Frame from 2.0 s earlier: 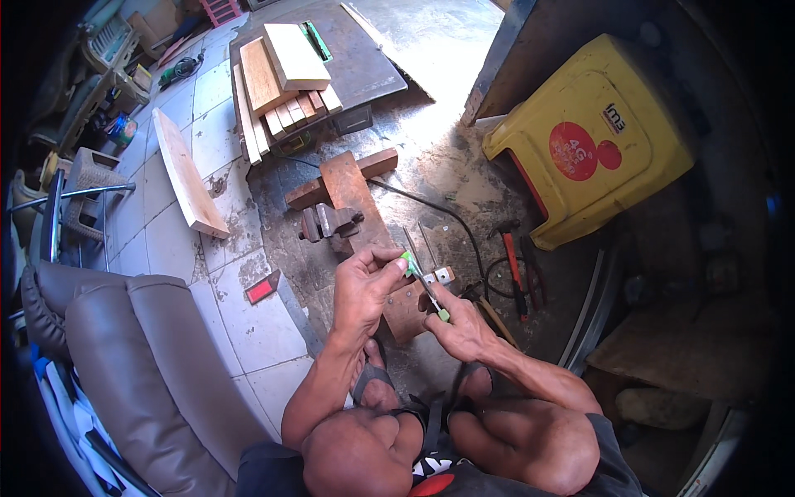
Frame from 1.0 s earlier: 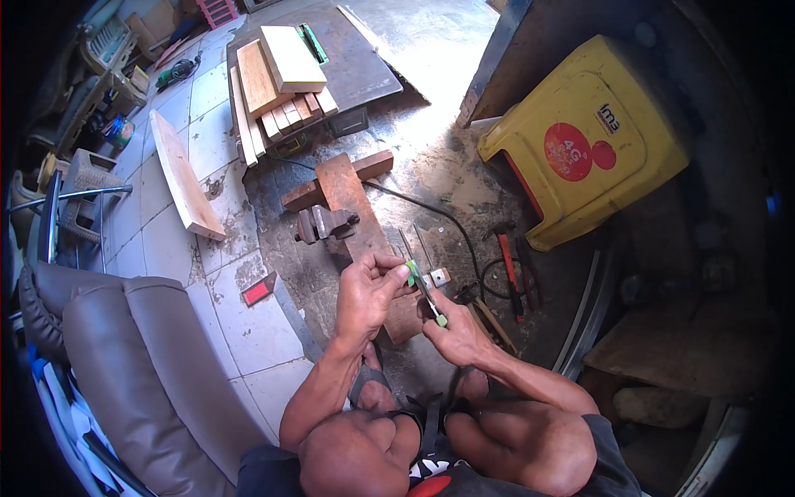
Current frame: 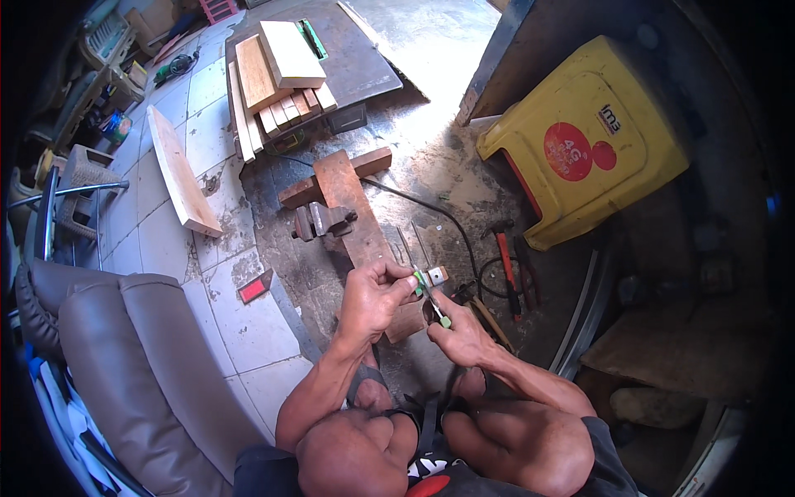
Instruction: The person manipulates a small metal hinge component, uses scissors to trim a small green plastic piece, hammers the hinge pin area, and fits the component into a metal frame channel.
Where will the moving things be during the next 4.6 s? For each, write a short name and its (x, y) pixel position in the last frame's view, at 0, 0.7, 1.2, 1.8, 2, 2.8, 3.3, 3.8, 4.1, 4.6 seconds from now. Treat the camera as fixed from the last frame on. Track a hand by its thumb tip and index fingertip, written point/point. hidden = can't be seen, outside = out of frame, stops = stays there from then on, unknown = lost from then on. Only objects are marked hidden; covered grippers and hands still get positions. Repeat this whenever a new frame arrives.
small shiny metal piece with green backing: (420, 283) (417, 282) (374, 247) (383, 253) (387, 256) (404, 265) stops
left hand: (413, 280)/(411, 274) (410, 279)/(407, 274) (368, 250)/(368, 241) (383, 256)/(376, 247) (385, 258)/(378, 248) (402, 267)/(399, 258) stops
right hand: (432, 325)/(430, 310) (431, 326)/(427, 309) (439, 330)/(432, 309) (422, 322)/(415, 306) (422, 322)/(414, 306) (421, 317)/(413, 290) (421, 316)/(414, 288) (423, 317)/(414, 284) (425, 319)/(416, 280) (425, 319)/(420, 295)

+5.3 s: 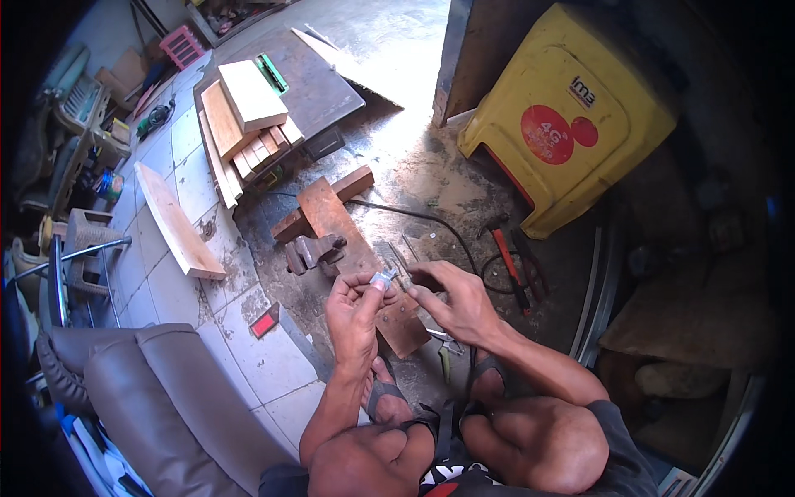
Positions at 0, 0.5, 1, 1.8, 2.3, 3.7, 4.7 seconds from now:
small shiny metal piece with green backing: (381, 281) (380, 284) (377, 278) (373, 274) (367, 296) (380, 297) (381, 297)
left hand: (378, 282)/(370, 277) (380, 285)/(369, 280) (373, 279)/(367, 273) (365, 280)/(357, 273) (366, 298)/(359, 293) (378, 298)/(372, 299) (379, 298)/(373, 300)
right hand: (419, 293)/(419, 272) (399, 296)/(406, 293) (397, 280)/(403, 276) (389, 276)/(391, 278) (433, 273)/(435, 264) (398, 291)/(386, 275) (399, 285)/(386, 275)

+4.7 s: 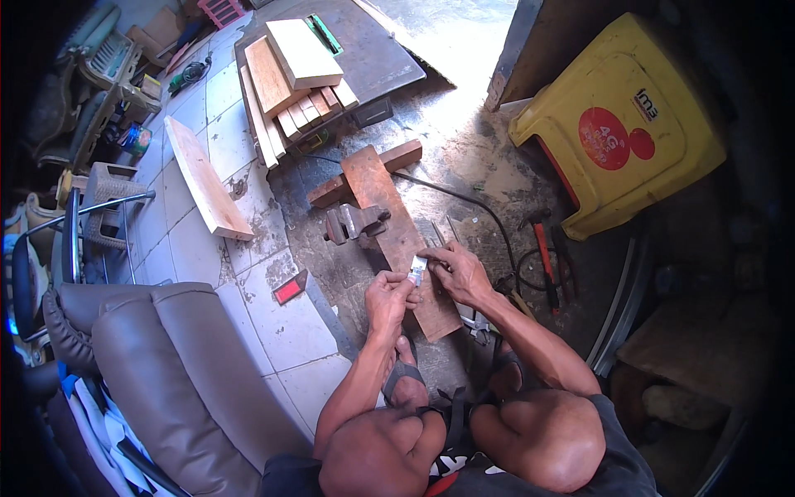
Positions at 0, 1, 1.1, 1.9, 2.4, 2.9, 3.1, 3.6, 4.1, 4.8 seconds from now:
small shiny metal piece with green backing: (415, 276) (415, 276) (413, 277) (413, 280) (413, 281) (408, 279) (405, 280) (403, 278) (394, 275) (384, 278)
small shiny metal piece: (420, 262) (420, 262) (420, 262) (419, 263) (419, 265) (417, 266) (415, 267) (418, 269) (423, 271) (426, 282)
left hand: (413, 277)/(406, 278) (412, 277)/(407, 278) (412, 277)/(406, 278) (413, 281)/(409, 279) (410, 283)/(404, 281) (403, 282)/(398, 280) (400, 283)/(395, 281) (400, 283)/(394, 280) (396, 281)/(390, 276) (383, 281)/(376, 269)
right hand: (435, 266)/(423, 254) (430, 268)/(425, 252) (425, 269)/(425, 250) (423, 275)/(426, 247) (432, 273)/(423, 257) (427, 276)/(428, 263) (426, 279)/(421, 261) (428, 280)/(420, 260) (428, 277)/(430, 262) (427, 297)/(426, 280)

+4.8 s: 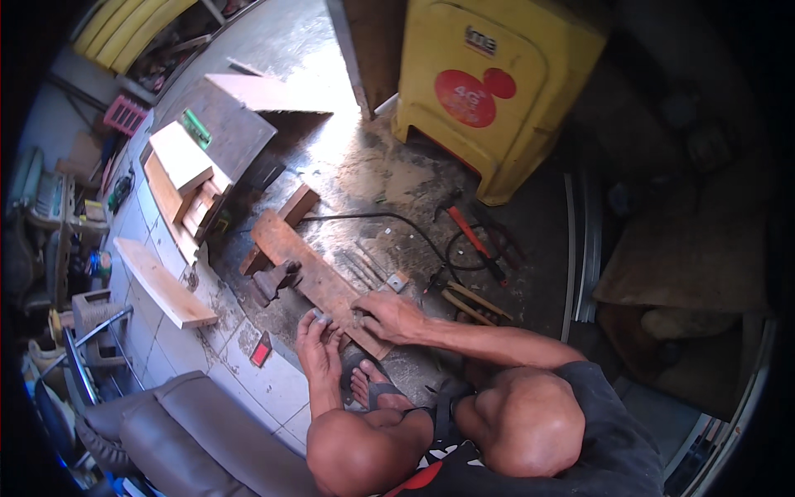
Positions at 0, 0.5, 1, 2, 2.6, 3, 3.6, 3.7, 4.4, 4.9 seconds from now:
small shiny metal piece with green backing: (323, 318) (303, 329) (318, 334) (335, 301) (339, 296) (338, 296) (335, 298) (335, 298) (335, 298) (329, 301)
orange-handled hammer: (470, 232) (470, 232) (470, 232) (462, 223) (360, 307) (358, 306) (356, 308) (358, 310) (504, 272) (497, 272)
left hand: (321, 321)/(314, 312) (300, 334)/(302, 328) (319, 338)/(316, 332) (330, 302)/(322, 297) (330, 300)/(325, 295) (328, 299)/(323, 293) (321, 303)/(323, 298) (320, 303)/(322, 298) (328, 302)/(322, 301) (321, 311)/(318, 309)
right hand: (364, 321)/(359, 306) (452, 289)/(447, 283) (455, 299)/(459, 284) (483, 244)/(491, 234) (405, 317)/(394, 298) (402, 314)/(392, 295) (399, 316)/(395, 302) (400, 314)/(394, 300) (504, 289)/(510, 287) (498, 286)/(504, 287)

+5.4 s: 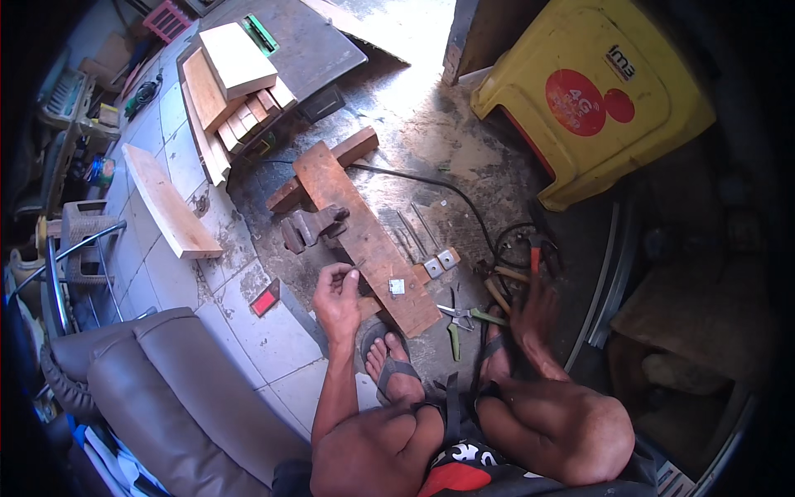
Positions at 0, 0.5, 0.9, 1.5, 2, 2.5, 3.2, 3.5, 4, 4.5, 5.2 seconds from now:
green-handled scissors: (457, 318) (459, 316) (504, 280) (446, 281) (444, 281) (448, 293) (453, 305) (476, 293) (475, 295) (461, 300) (446, 294)
small shiny metal piece with green backing: (352, 270) (389, 246) (374, 264) (425, 266) (430, 268) (437, 281) (444, 294) (383, 287) (376, 277) hidden hidden
small shiny metal piece: (396, 286) (396, 286) (396, 286) (396, 286) (396, 286) (396, 286) (396, 286) (396, 286) (396, 286) (405, 271) (425, 272)
left hand: (354, 274)/(347, 268) (376, 255)/(372, 246) (369, 268)/(364, 262) (416, 268)/(413, 257) (421, 271)/(419, 263) (433, 285)/(431, 279) (445, 300)/(443, 295) (385, 289)/(385, 282) (379, 283)/(374, 270) (396, 275)/(389, 268) (420, 272)/(412, 265)
right hand: (510, 299)/(527, 281) (462, 329)/(468, 298) (497, 294)/(489, 272) (454, 296)/(448, 272) (453, 302)/(449, 281) (453, 310)/(452, 288) (456, 316)/(461, 303) (474, 311)/(475, 294) (474, 309)/(474, 289) (460, 316)/(457, 302) (443, 306)/(440, 295)

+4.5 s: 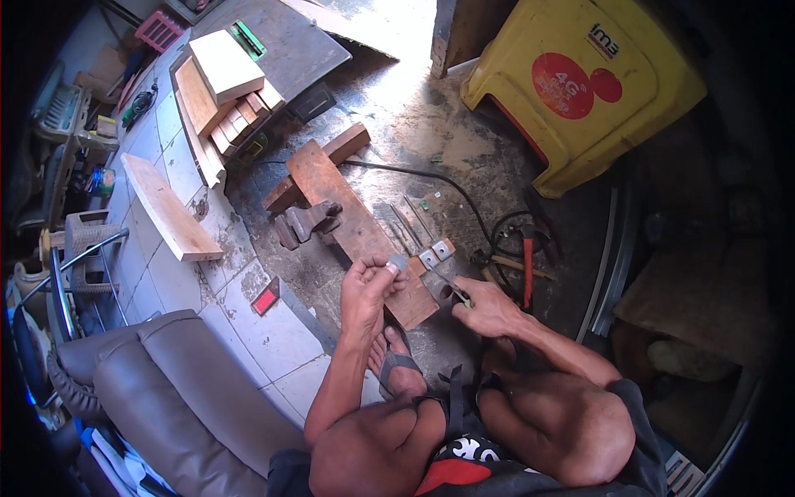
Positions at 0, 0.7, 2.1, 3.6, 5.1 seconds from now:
green-handled scissors: (456, 291) (440, 285) (433, 290) (468, 280) (449, 277)
small shiny metal piece: (396, 263) (416, 263) (415, 270) (431, 268) (419, 265)
left hand: (389, 268)/(381, 261) (412, 263)/(404, 257) (408, 272)/(399, 267) (426, 269)/(417, 261) (415, 261)/(411, 255)
right hand: (455, 307)/(452, 293) (436, 297)/(434, 286) (438, 303)/(434, 288) (466, 295)/(464, 276) (449, 294)/(448, 281)

